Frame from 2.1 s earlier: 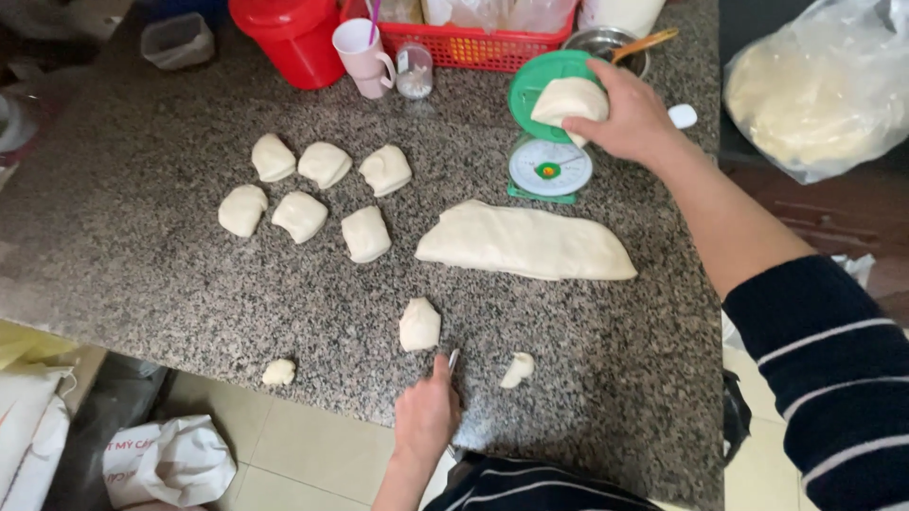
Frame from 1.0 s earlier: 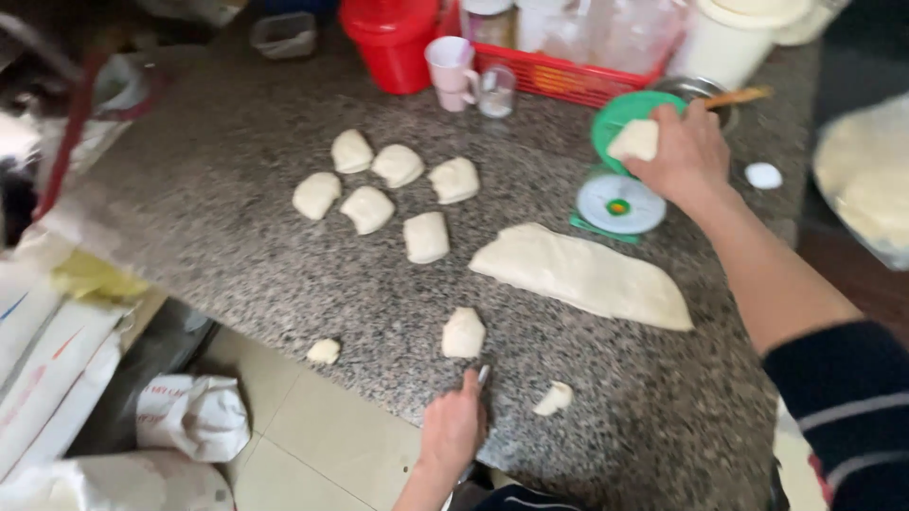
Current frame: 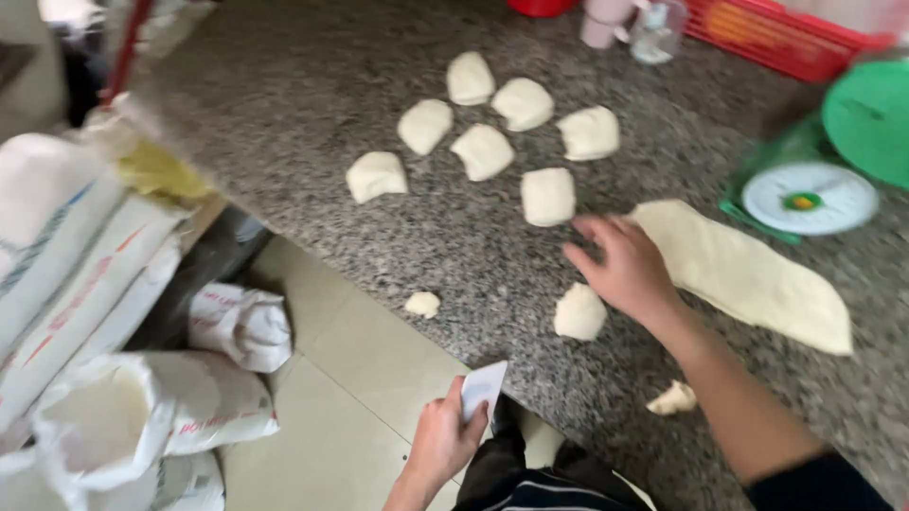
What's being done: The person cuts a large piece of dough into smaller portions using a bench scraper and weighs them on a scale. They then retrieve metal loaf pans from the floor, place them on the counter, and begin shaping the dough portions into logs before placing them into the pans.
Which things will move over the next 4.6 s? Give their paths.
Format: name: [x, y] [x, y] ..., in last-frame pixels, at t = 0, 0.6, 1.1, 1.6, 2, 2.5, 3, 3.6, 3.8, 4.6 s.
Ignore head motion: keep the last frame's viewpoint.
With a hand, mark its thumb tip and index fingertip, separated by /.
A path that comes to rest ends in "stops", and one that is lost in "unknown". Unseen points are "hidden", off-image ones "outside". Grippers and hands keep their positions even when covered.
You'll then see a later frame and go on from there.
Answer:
white plastic dough scraper: [483, 389] [510, 360] [450, 382] [506, 329] [808, 277] [844, 278] [819, 287] [854, 301] [874, 285] [733, 270]
large dough slab: [741, 275] [741, 275] [741, 275] [741, 275] [806, 279] [731, 273] [713, 274] [722, 263] [724, 277] [717, 253]
rounded lump of dough scraps: [579, 312] [579, 312] [540, 314] [509, 326] stops
small dough sliver: [672, 399] [604, 352] hidden hidden hidden hidden hidden hidden hidden hidden
left hand: [485, 407]/[471, 390] [513, 373]/[499, 367] [462, 392]/[448, 381] [519, 334]/[496, 316] [796, 279]/[810, 275] [816, 274]/[861, 270] [780, 287]/[829, 282] [813, 310]/[849, 304] [849, 285]/[879, 283] [709, 262]/[740, 269]
right hand: [567, 251]/[573, 224] [590, 352]/[600, 323] [520, 295]/[535, 300] [572, 310]/[580, 279] [815, 310]/[889, 331] [794, 284]/[847, 307] [776, 295]/[816, 304] [769, 290]/[798, 319] [776, 299]/[829, 327] [706, 273]/[747, 281]

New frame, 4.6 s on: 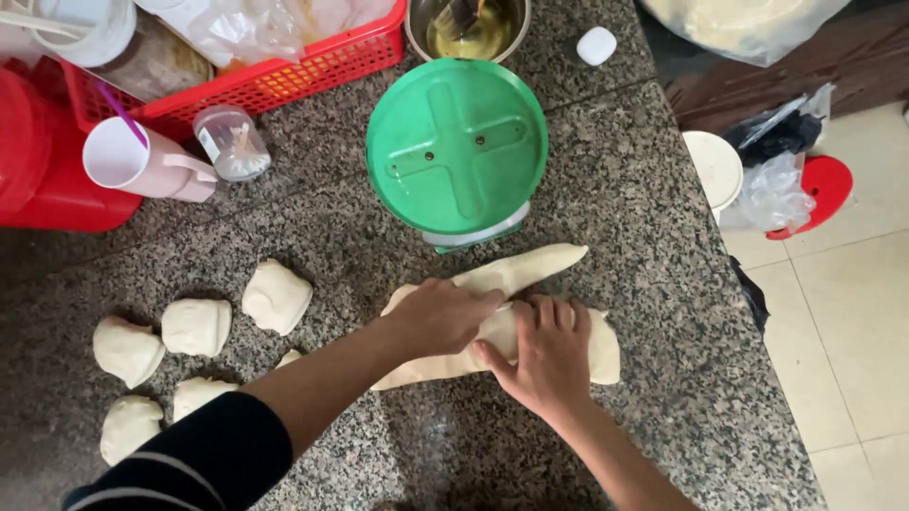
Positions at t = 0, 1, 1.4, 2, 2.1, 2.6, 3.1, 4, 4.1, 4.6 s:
white plastic dough scraper: [500, 309] [482, 363] [466, 319] outside outside [441, 482] [521, 462] outside outside [437, 494]
large dough slab: [476, 305] [442, 305] [445, 294] [451, 318] stops
square dough portion: hidden hidden hidden hidden hidden hidden [474, 457] [463, 459] [456, 458] [459, 222]
oblong dough portion: hidden [578, 384] [573, 395] [528, 438] [527, 485] outside [545, 503] outside stops
left hand: [475, 327]/[505, 298] [475, 378]/[464, 342] [473, 337]/[456, 302] outside outside [469, 510]/[450, 490] [539, 508]/[525, 486] outside outside outside/[431, 504]
right hand: [479, 346]/[517, 312] [489, 378]/[484, 335] [480, 397]/[489, 356] [529, 421]/[502, 362] [518, 460]/[503, 399] [530, 501]/[508, 432] [536, 472]/[514, 440] [492, 507]/[439, 444] [468, 499]/[422, 454] [457, 272]/[439, 161]

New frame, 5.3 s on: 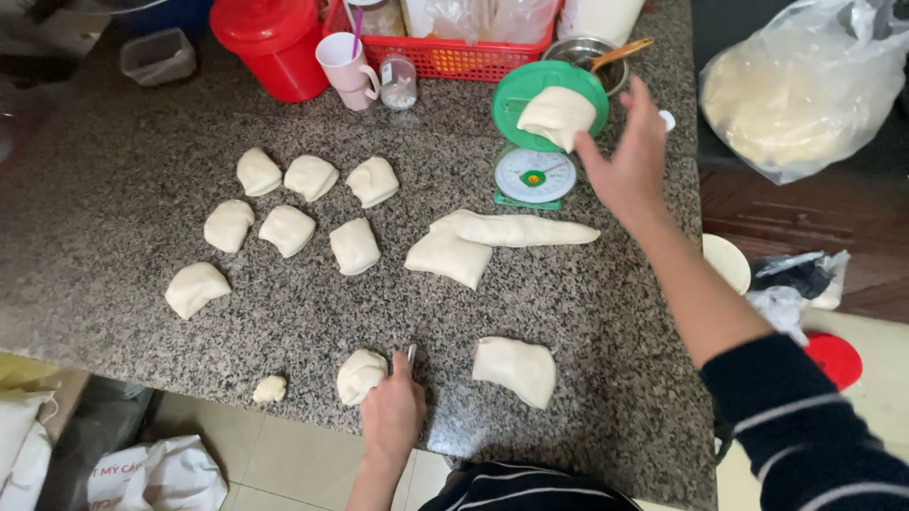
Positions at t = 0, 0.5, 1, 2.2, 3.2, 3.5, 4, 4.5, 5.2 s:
white plastic dough scraper: [411, 356] [435, 369] [361, 373] [386, 375] [383, 379] [384, 378] [384, 382] [382, 381] [397, 378]
square dough portion: [557, 115] [557, 115] [557, 115] [557, 115] [557, 115] [551, 119] [554, 124] [532, 115] [358, 121]
left hand: [406, 385]/[404, 369] [419, 394]/[424, 377] [370, 399]/[357, 386] [389, 401]/[377, 374] [384, 403]/[375, 380] [383, 403]/[374, 379] [385, 406]/[372, 385] [387, 403]/[372, 385] [400, 408]/[388, 387]
right hand: [578, 133]/[633, 77] [561, 261]/[580, 238] [398, 391]/[393, 351] [485, 245]/[502, 213] [594, 98]/[593, 79] [566, 105]/[570, 82] [575, 90]/[579, 84] [509, 103]/[561, 93] [343, 134]/[328, 95]

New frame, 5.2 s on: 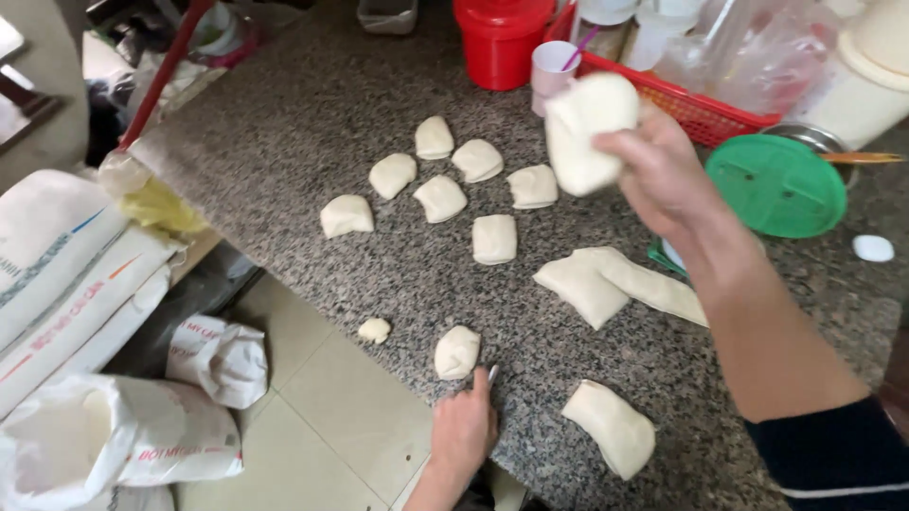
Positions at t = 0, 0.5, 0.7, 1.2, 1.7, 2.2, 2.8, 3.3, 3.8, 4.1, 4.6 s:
white plastic dough scraper: [491, 376] [486, 391] [482, 392] [493, 390] [516, 368] [520, 358] [586, 398] [589, 426] [516, 387] stops
square dough portion: [589, 131] [410, 248] stops
oblong dough portion: [611, 426] [611, 426] [611, 426] [591, 395] [553, 385] [556, 386] [548, 383] [547, 378] [547, 357] [747, 198] [777, 191]
left hand: [483, 405]/[480, 380] [478, 419]/[478, 387] [476, 417]/[473, 385] [488, 415]/[483, 396] [513, 396]/[514, 375] [510, 390]/[512, 368] [573, 435]/[576, 413] [563, 444]/[566, 429] [498, 411]/[502, 391] stops
right hand: [592, 139]/[586, 98] [427, 251]/[459, 203] [539, 292]/[549, 278] [580, 413]/[606, 372] [543, 425]/[581, 357] [572, 426]/[596, 393] [578, 434]/[584, 412] [570, 439]/[597, 416] [540, 374]/[540, 342] [722, 219]/[782, 140] [758, 209]/[824, 152]

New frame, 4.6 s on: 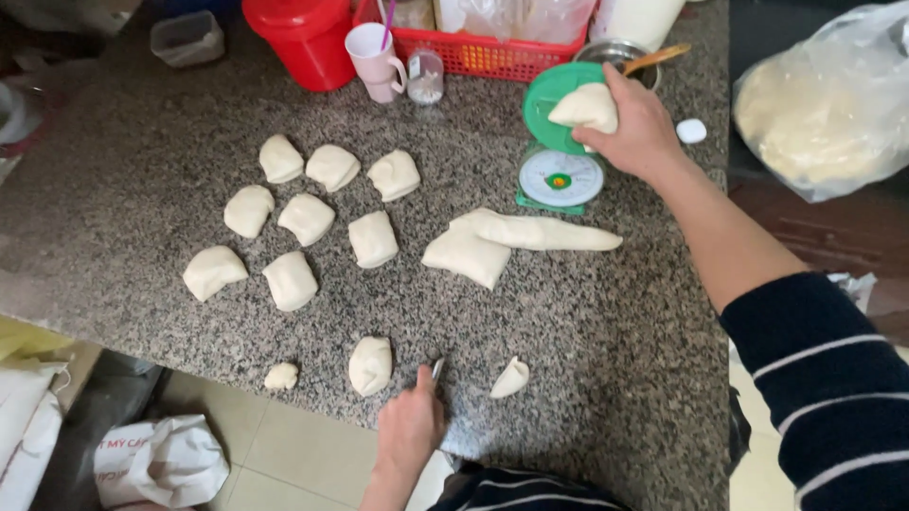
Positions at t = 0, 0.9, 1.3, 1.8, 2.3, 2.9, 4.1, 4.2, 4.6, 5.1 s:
white plastic dough scraper: [436, 370] [437, 373] [441, 371] [425, 377] [457, 318] [448, 364] [442, 364] [442, 365] [442, 370] [449, 380]
oblong dough portion: [585, 109] [587, 118] [564, 109] [475, 338] [471, 339] [492, 347] [593, 119] [591, 120] [589, 116] [504, 71]
left hand: [426, 399]/[425, 379] [425, 401]/[429, 388] [431, 405]/[428, 381] [423, 403]/[417, 385] [460, 353]/[452, 331] [443, 396]/[436, 361] [432, 392]/[433, 375] [429, 396]/[434, 377] [432, 398]/[434, 383] [442, 411]/[440, 394]
right hand: [575, 130]/[608, 62] [608, 95]/[647, 37] [555, 130]/[566, 77] [460, 361]/[483, 308] [470, 355]/[465, 329] [483, 373]/[501, 325] [598, 105]/[624, 79] [614, 89]/[649, 60] [578, 112]/[625, 78] [472, 107]/[513, 32]

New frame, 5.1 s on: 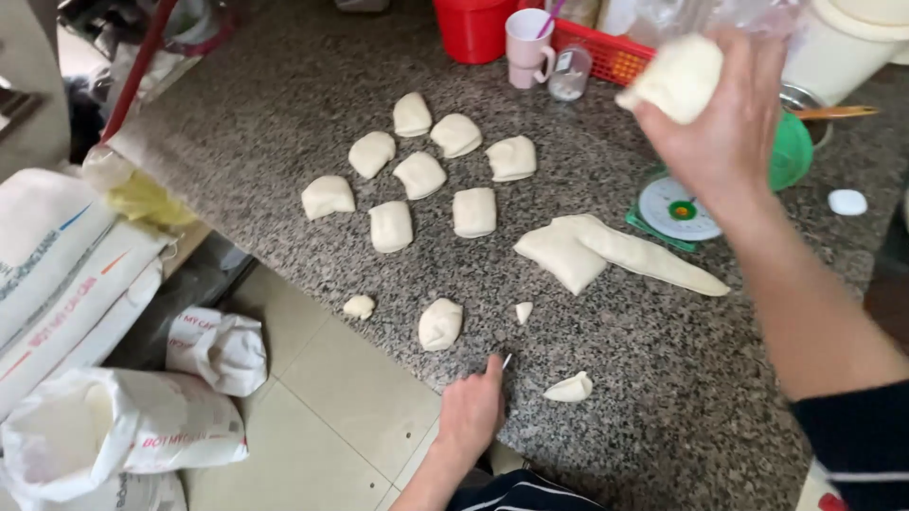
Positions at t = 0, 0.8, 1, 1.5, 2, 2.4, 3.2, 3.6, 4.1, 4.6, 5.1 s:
white plastic dough scraper: [506, 362] [494, 375] [496, 372] [493, 375] [469, 378] [470, 381] [489, 387] [490, 387] [548, 328] [714, 124] [699, 110]
large dough slab: [599, 250] [599, 250] [599, 250] [599, 250] [599, 250] [599, 250] [614, 247] [659, 315] [661, 318] [640, 350] [644, 354]
oblong dough portion: [676, 80] [445, 255] [445, 255] [445, 255] [445, 255] [445, 255] [445, 255] [445, 255] [445, 255] [445, 255] hidden
rounded lump of dough scraps: [440, 324] [436, 329] [488, 326] [567, 400] [382, 319] [411, 312] [534, 239] hidden hidden hidden hidden
left hand: [491, 388]/[494, 372] [482, 400]/[486, 385] [483, 398]/[488, 380] [484, 396]/[482, 380] [464, 401]/[457, 373] [470, 399]/[456, 377] [488, 407]/[476, 383] [485, 408]/[478, 381] [550, 339]/[530, 307] [703, 128]/[667, 102] [691, 134]/[682, 123]
right hand: [638, 104]/[714, 39] [432, 344]/[434, 315] [484, 331]/[492, 314] [562, 417]/[588, 383] [372, 329]/[382, 277] [399, 309]/[421, 308] [525, 255]/[533, 217] [659, 287]/[679, 290] [624, 294]/[660, 269] [627, 340]/[665, 347] [632, 335]/[678, 350]

